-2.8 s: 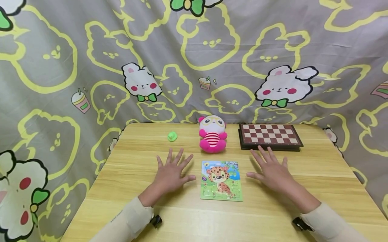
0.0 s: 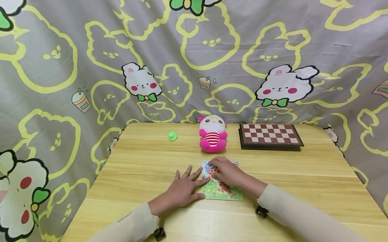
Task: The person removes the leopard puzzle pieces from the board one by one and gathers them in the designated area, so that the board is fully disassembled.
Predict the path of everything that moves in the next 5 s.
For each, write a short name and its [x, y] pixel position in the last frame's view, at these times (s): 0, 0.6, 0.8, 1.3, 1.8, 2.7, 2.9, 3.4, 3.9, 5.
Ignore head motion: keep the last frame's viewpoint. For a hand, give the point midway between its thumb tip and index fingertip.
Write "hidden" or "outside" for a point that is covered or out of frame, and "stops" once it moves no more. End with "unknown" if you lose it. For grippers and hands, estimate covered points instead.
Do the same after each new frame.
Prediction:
puzzle piece with sky and leopard ear: [209, 169] [209, 168] [209, 168] [210, 168] [210, 167] [211, 167] [211, 167] [211, 166] [212, 166] [223, 164]
right hand: [210, 170] [207, 170] [206, 170] [207, 172] [207, 171] [209, 166] [209, 166] [210, 165] [211, 164] [223, 161]

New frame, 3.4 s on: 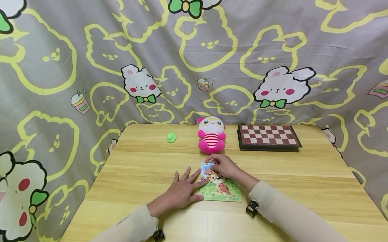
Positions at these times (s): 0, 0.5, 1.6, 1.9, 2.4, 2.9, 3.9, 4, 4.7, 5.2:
puzzle piece with sky and leopard ear: [210, 167] [211, 167] [222, 165] [227, 165] [236, 164] [243, 162] [247, 161] stops
right hand: [209, 166] [210, 165] [222, 162] [227, 161] [236, 160] [243, 157] [247, 157] stops

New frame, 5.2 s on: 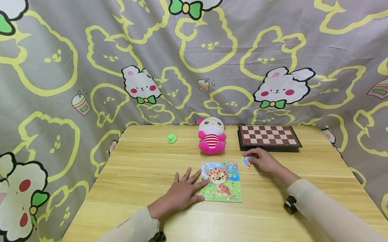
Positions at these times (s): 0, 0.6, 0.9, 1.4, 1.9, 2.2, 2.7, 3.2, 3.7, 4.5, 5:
right hand: [247, 158] [248, 158] [247, 158] [241, 160] [230, 167] [224, 170] [221, 172] [216, 174] [216, 175] [216, 175] [218, 169]

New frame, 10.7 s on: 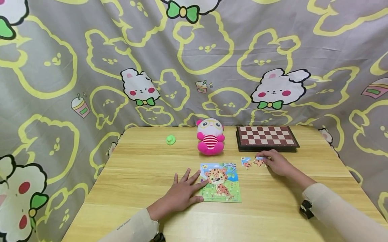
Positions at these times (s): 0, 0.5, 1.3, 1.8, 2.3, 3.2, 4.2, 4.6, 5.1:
right hand: [261, 159] [261, 159] [261, 159] [260, 158] [254, 160] [239, 167] [227, 176] stops

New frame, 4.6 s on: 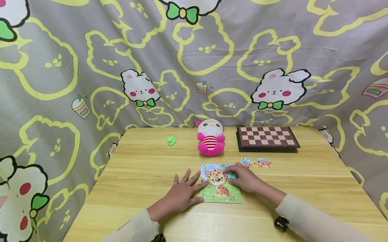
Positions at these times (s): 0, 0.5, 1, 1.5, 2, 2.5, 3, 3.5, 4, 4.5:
puzzle piece with blue sky and leaves: [230, 173] [230, 173] [230, 173] [230, 173] [230, 173] [231, 171] [231, 171] [230, 170] [232, 170] [240, 169]
right hand: [226, 179] [227, 179] [227, 179] [227, 180] [227, 179] [226, 173] [227, 172] [227, 170] [231, 168] [239, 167]

